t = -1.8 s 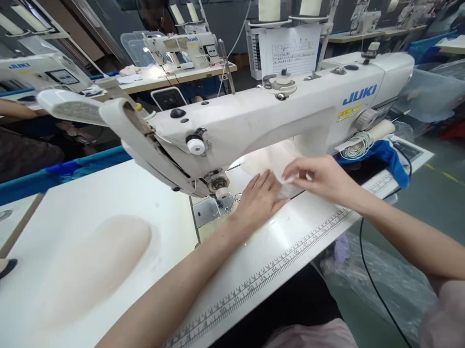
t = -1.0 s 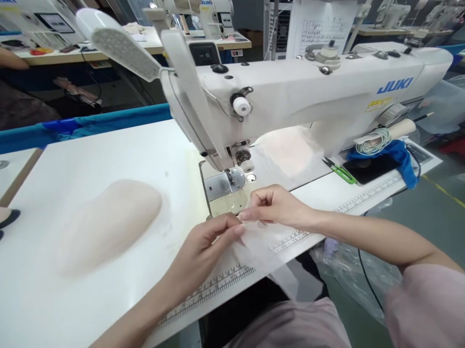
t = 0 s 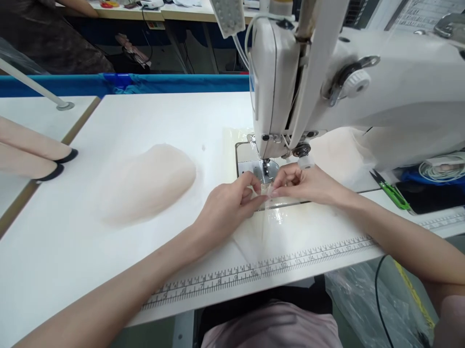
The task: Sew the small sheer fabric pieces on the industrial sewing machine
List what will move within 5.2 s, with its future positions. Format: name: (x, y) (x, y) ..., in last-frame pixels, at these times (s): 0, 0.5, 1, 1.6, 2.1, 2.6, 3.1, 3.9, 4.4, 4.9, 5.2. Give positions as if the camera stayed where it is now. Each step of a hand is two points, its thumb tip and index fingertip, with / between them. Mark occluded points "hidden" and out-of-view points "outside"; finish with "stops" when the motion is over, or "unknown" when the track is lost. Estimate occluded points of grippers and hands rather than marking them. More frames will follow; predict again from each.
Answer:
small sheer fabric piece: (267, 227) (268, 220) (266, 220) (269, 228) (265, 218) (272, 213) (272, 208) (273, 205) stops
left hand: (264, 195)/(256, 195) (262, 192)/(261, 195) (265, 196)/(258, 200) (266, 203)/(267, 203) (261, 201)/(256, 185) (269, 211)/(273, 197) (269, 203)/(277, 188) (270, 201)/(273, 186) (270, 202)/(273, 186) stops
right hand: (272, 197)/(277, 194) (274, 194)/(272, 189) (274, 196)/(267, 196) (278, 218)/(275, 215) (271, 189)/(268, 194) (275, 182)/(274, 184) (277, 182)/(273, 180) (283, 177)/(271, 171) (281, 177)/(268, 171) stops

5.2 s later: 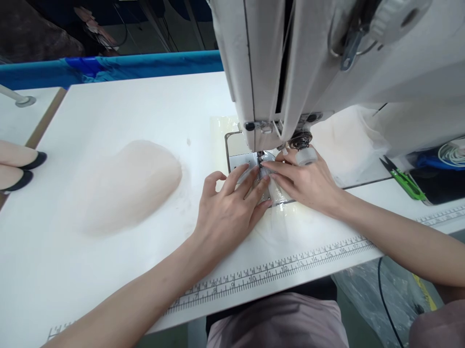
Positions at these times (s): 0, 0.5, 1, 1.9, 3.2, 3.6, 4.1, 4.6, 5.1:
small sheer fabric piece: (272, 201) (270, 198) (269, 197) (270, 192) (265, 191) (267, 180) (268, 189) (265, 192) (264, 185)
left hand: (266, 198)/(269, 178) (268, 197)/(268, 179) (266, 198)/(269, 178) (265, 196)/(270, 176) (256, 209)/(260, 211) (252, 188)/(264, 186) (262, 196)/(255, 210) (256, 212)/(266, 200) (257, 195)/(270, 184)
right hand: (275, 171)/(264, 163) (276, 175)/(263, 167) (278, 178)/(268, 173) (281, 174)/(274, 171) (296, 197)/(298, 208) (289, 179)/(276, 181) (283, 188)/(274, 193) (285, 195)/(279, 199) (283, 181)/(273, 184)

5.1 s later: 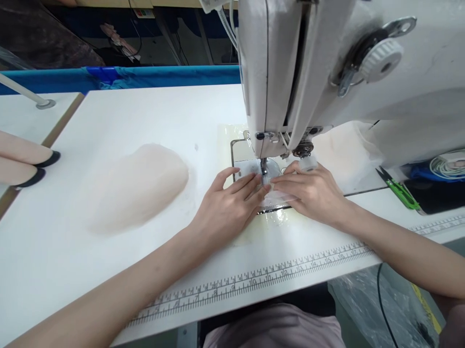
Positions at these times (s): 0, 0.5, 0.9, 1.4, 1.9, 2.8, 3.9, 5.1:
small sheer fabric piece: (267, 189) (268, 180) (269, 183) (268, 190) (268, 179) (265, 178) (260, 178) (266, 181)
left hand: (260, 199)/(272, 189) (259, 183)/(266, 181) (262, 188)/(263, 193) (257, 206)/(273, 194) (256, 190)/(268, 180) (261, 193)/(266, 182) (262, 194)/(250, 194) (267, 202)/(271, 182)
right hand: (285, 186)/(275, 189) (275, 180)/(271, 180) (274, 186)/(272, 188) (282, 190)/(275, 199) (278, 177)/(271, 180) (277, 183)/(271, 184) (290, 180)/(272, 180) (285, 180)/(272, 179)

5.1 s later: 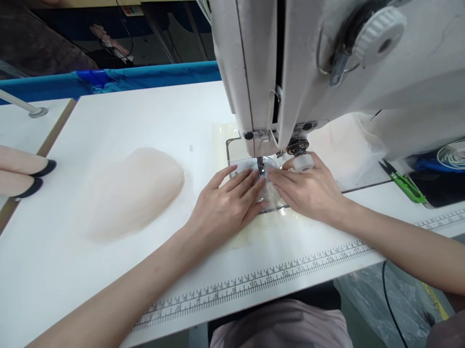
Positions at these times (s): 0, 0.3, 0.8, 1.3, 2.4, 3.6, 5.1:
small sheer fabric piece: (264, 180) (262, 179) (259, 183) (261, 184) (260, 181) (258, 176) (263, 217)
left hand: (266, 202)/(269, 181) (266, 201)/(267, 180) (271, 226)/(267, 199) (258, 208)/(268, 192) (253, 201)/(264, 189) (261, 198)/(262, 177) (239, 194)/(239, 198)
right hand: (283, 178)/(270, 178) (282, 179)/(271, 176) (282, 185)/(271, 188) (280, 194)/(274, 198) (277, 190)/(269, 193) (269, 186)/(266, 177) (285, 186)/(271, 181)

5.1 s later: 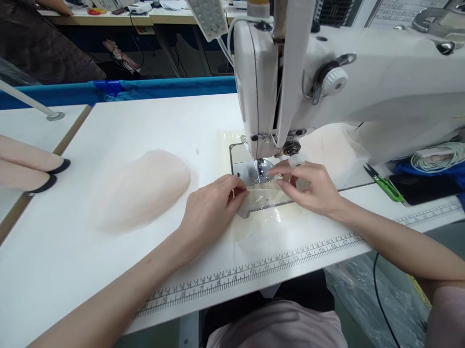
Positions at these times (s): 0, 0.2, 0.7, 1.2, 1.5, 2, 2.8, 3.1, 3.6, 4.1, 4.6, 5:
small sheer fabric piece: (262, 211) (262, 211) (269, 220) (268, 222) (265, 223) (264, 222) (266, 225) (265, 225) (273, 235) (276, 215) (272, 203) (271, 200)
left hand: (241, 191)/(241, 195) (256, 192)/(254, 196) (267, 206)/(256, 198) (265, 205)/(261, 200) (260, 199)/(265, 201) (257, 198)/(262, 195) (257, 201)/(259, 204) (258, 202)/(265, 193) (268, 213)/(268, 217) (262, 202)/(267, 196) (262, 200)/(268, 186) (262, 199)/(268, 185)
right hand: (281, 183)/(269, 179) (269, 207)/(253, 180) (262, 200)/(268, 204) (273, 191)/(272, 195) (272, 197)/(268, 198) (270, 200)/(264, 196) (276, 198)/(263, 199) (275, 203)/(268, 208) (277, 212)/(276, 218) (268, 185)/(268, 190) (271, 182)/(270, 173) (272, 178)/(266, 167)

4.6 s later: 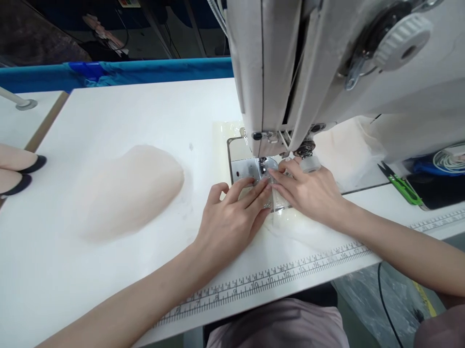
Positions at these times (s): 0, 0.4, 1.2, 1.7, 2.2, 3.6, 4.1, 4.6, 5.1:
small sheer fabric piece: (276, 207) (276, 204) (275, 202) (275, 199) (273, 197) (272, 185) (269, 192) (266, 188) (267, 182)
left hand: (265, 204)/(272, 188) (266, 203)/(272, 187) (265, 204)/(274, 188) (266, 202)/(271, 188) (266, 202)/(272, 187) (265, 186)/(272, 196) (271, 214)/(275, 197) (268, 206)/(272, 187) (265, 200)/(270, 185)
right hand: (275, 183)/(274, 172) (276, 178)/(270, 164) (277, 176)/(269, 163) (277, 177)/(270, 164) (278, 176)/(270, 163) (283, 186)/(278, 188) (286, 192)/(279, 200) (282, 186)/(276, 191) (275, 192)/(268, 184)

